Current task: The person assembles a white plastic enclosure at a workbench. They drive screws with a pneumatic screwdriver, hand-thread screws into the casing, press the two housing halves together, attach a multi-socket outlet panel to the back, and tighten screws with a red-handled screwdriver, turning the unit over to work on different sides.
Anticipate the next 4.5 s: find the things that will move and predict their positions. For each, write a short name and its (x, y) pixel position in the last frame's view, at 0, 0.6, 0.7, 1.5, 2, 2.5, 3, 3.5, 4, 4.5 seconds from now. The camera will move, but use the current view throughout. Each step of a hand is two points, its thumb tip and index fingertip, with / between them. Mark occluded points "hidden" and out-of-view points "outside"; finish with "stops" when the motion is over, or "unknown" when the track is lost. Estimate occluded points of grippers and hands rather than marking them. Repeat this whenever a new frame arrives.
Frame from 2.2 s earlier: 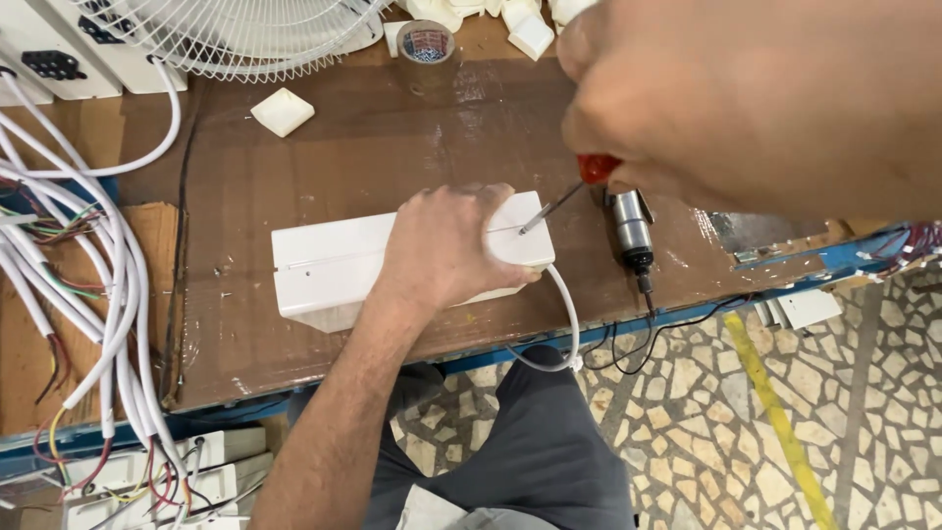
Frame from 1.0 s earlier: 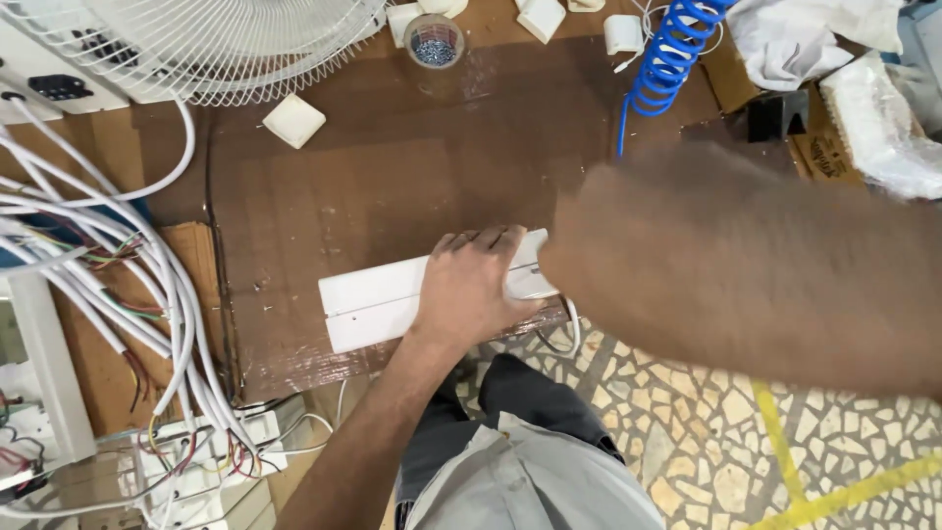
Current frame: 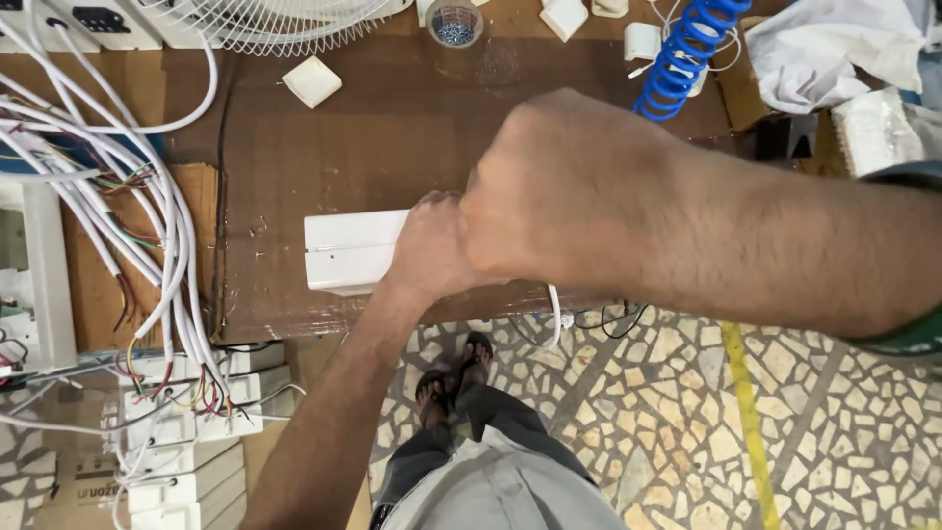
red-handled screwdriver: hidden (536, 222) (531, 226) hidden hidden (594, 174) (506, 190) (429, 186) (421, 190) (421, 190)
left hand: (510, 267)/(482, 233) (513, 266)/(501, 201) (514, 268)/(501, 200) (497, 251)/(495, 192) (519, 261)/(491, 192) (512, 266)/(477, 198) (267, 248)/(310, 212) (260, 236)/(321, 215) (263, 232)/(324, 218) (269, 232)/(320, 210)
right hand: (527, 190)/(543, 226) (596, 214)/(622, 212) (592, 208)/(621, 210) (555, 282)/(570, 290) (543, 279)/(554, 277) (581, 184)/(627, 158) (492, 215)/(499, 185) (422, 183)/(413, 167) (353, 300)/(353, 223) (347, 296)/(353, 224)

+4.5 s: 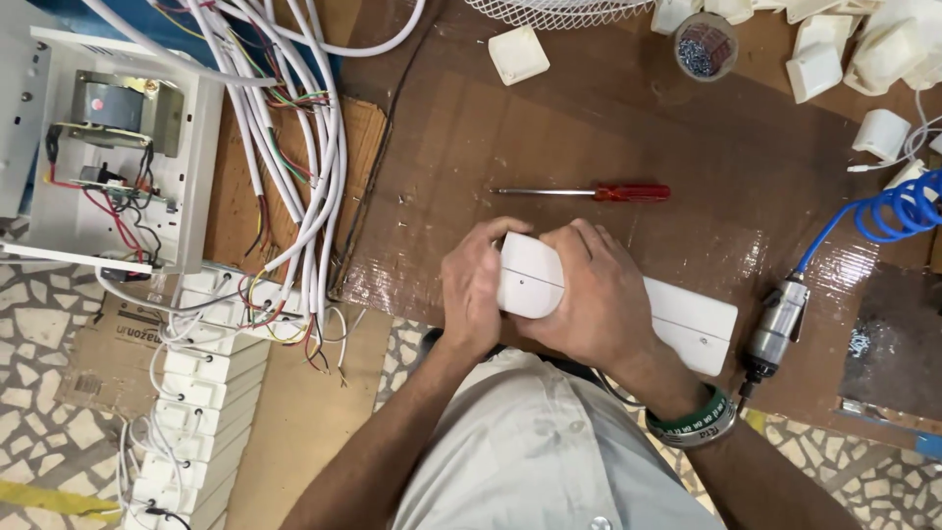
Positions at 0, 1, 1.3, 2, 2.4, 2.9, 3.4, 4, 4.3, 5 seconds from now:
white enclosure with cable: (615, 303) (624, 313) (629, 313) (610, 321) (600, 324) (594, 315) (606, 314) (587, 313) (570, 309) (569, 296)
small metal screw: hidden hidden hidden hidden hidden hidden hidden (630, 251) (548, 257) (507, 272)
left hand: (484, 252)/(526, 228) (509, 266)/(547, 240) (509, 267)/(546, 241) (494, 270)/(524, 251) (496, 281)/(514, 252) (503, 265)/(515, 242) (489, 271)/(508, 243) (472, 259)/(499, 239) (461, 255)/(499, 233) (461, 243)/(503, 222)
right hand: (509, 318)/(545, 246) (517, 330)/(549, 258) (523, 330)/(549, 257) (655, 273)/(648, 240) (913, 337)/(918, 327) (882, 353)/(881, 341) (886, 351)/(892, 342) (639, 274)/(638, 234) (566, 260)/(546, 249) (517, 283)/(508, 276)

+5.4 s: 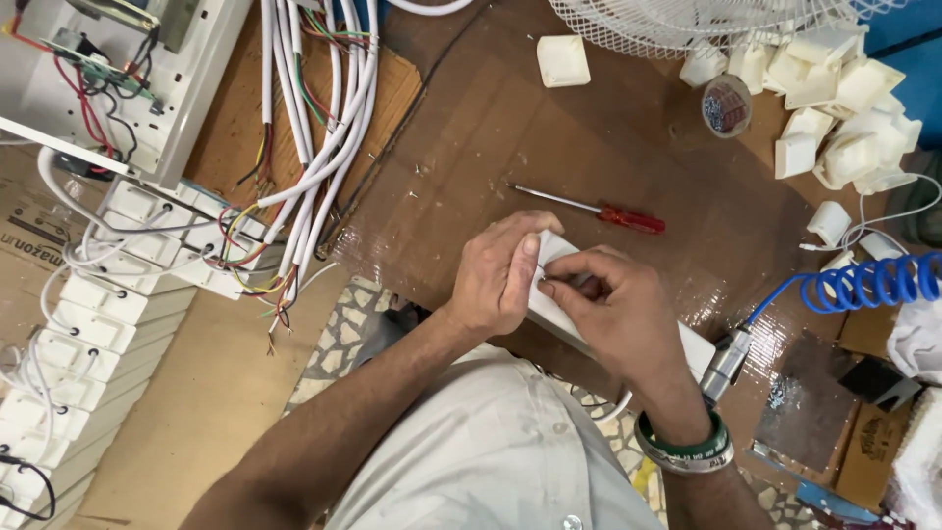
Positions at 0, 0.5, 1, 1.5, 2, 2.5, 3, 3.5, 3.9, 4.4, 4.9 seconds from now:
white enclosure with cable: (615, 314) (619, 313) (619, 313) (623, 319) (618, 326) (609, 326) (596, 337) stops
pneumatic screwdriver with blue hose: (724, 367) (724, 367) (724, 367) (724, 367) (724, 367) (725, 367) (879, 437) (771, 379) (745, 380) (728, 368) (707, 356)
left hand: (529, 237)/(563, 227) (529, 240)/(562, 229) (528, 237)/(562, 230) (531, 236)/(566, 234) (523, 242)/(544, 240) (518, 251)/(543, 234) (507, 248)/(531, 242) (527, 241)/(546, 237) stops
right hand: (549, 293)/(548, 274) (550, 288)/(550, 274) (568, 288)/(563, 270) (555, 286)/(556, 273) (733, 290)/(732, 277) (698, 351)/(748, 365) outside/(871, 335) (711, 336)/(744, 304) (696, 339)/(722, 305) (682, 328)/(707, 287) (655, 317)/(679, 286)

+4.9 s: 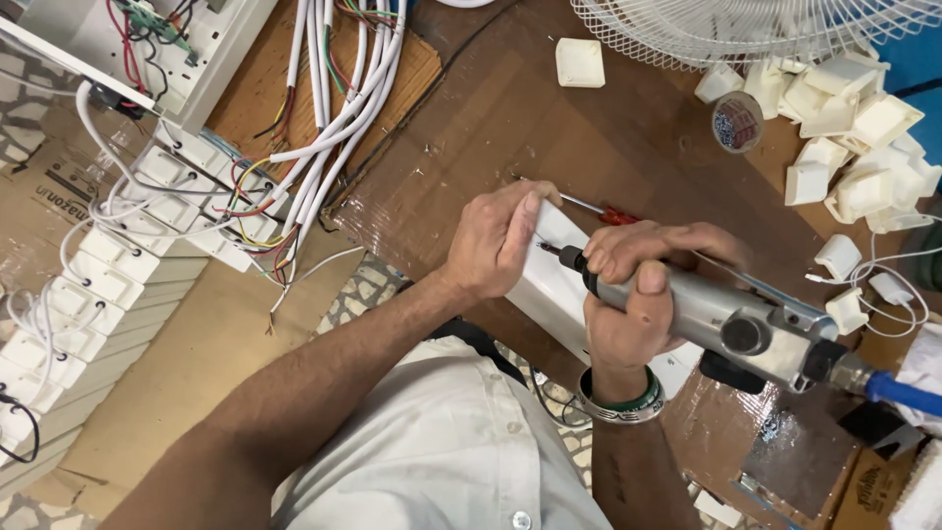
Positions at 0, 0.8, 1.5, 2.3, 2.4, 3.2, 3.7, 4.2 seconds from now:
white enclosure with cable: (593, 299) (562, 304) (555, 303) (600, 291) (620, 295) (625, 313) (607, 313) (600, 317)
pneumatic screwdriver with blue hose: (704, 311) (495, 280) (493, 276) (735, 248) (852, 260) outside outside outside
left hand: (533, 205)/(553, 204) (516, 215)/(536, 203) (516, 217)/(534, 205) (533, 204)/(561, 208) (538, 204)/(573, 203) (648, 389)/(674, 305) (669, 413)/(689, 337) (670, 413)/(682, 346)
right hand: (656, 266)/(683, 241) (601, 239)/(637, 213) (603, 237)/(635, 199) (695, 225)/(649, 251) (740, 250)/(751, 222) (910, 500)/(916, 464) outside/(865, 473) (906, 529)/(868, 468)

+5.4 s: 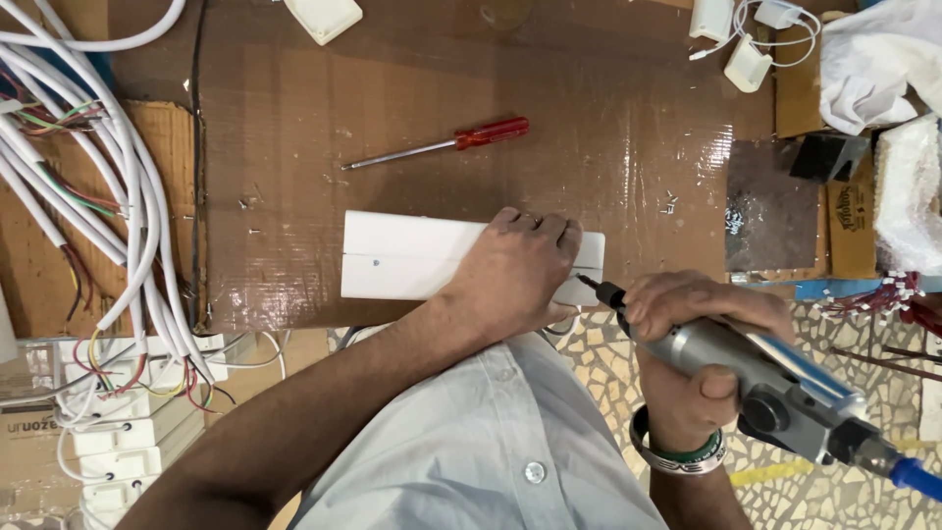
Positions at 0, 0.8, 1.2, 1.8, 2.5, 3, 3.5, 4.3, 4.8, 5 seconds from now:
white enclosure with cable: (471, 262) (464, 274) (467, 263) (467, 260) (499, 260) (495, 258) (490, 265) (467, 259) (467, 252) (472, 237)
pneumatic screwdriver with blue hose: (727, 371) (653, 329) (662, 313) (661, 283) (789, 281) (874, 313) (698, 249) (641, 212) stops
left hand: (574, 308)/(558, 230) (559, 309)/(552, 237) (560, 308)/(560, 225) (556, 306)/(562, 226) (541, 305)/(544, 227) (558, 301)/(574, 249) (547, 334)/(578, 307) (396, 290)/(316, 227) (319, 240)/(302, 188) (331, 220)/(332, 171)
right hand: (720, 384)/(705, 305) (618, 366)/(627, 333) (616, 363)/(634, 331) (642, 326)/(650, 296) (740, 244)/(743, 213) (928, 267)/(870, 241) (668, 242)/(678, 221) (584, 298)/(595, 210) (554, 326)/(559, 202) (520, 289)/(560, 189)

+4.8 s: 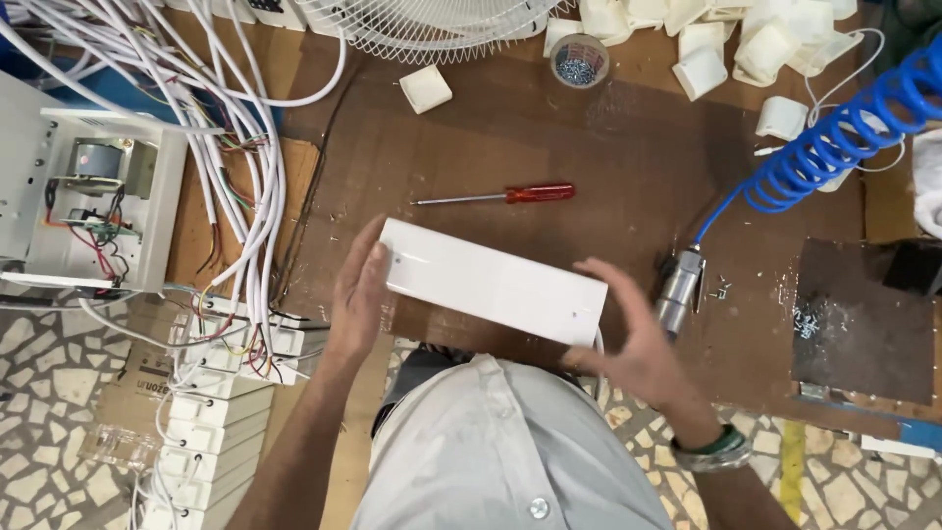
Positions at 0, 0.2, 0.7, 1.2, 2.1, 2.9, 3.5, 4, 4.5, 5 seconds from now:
white enclosure with cable: (492, 283) (504, 278) (528, 274) (540, 259) (544, 243) (538, 246) (440, 209) (392, 198) (402, 205) (395, 215)
left hand: (378, 241)/(385, 216) (393, 234)/(410, 211) (437, 247)/(438, 251) (436, 187)/(429, 241) (429, 193)/(463, 186) (420, 185)/(457, 186) (352, 188)/(390, 183) (347, 177)/(338, 139) (310, 169)/(337, 140) (292, 190)/(329, 152)
right hand: (559, 365)/(587, 262) (543, 336)/(596, 256) (617, 242)/(604, 253) (658, 217)/(623, 291) (701, 257)/(646, 219) (590, 322)/(632, 237) (431, 252)/(436, 163) (426, 252)/(439, 138) (426, 265)/(479, 157) (419, 270)/(480, 171)

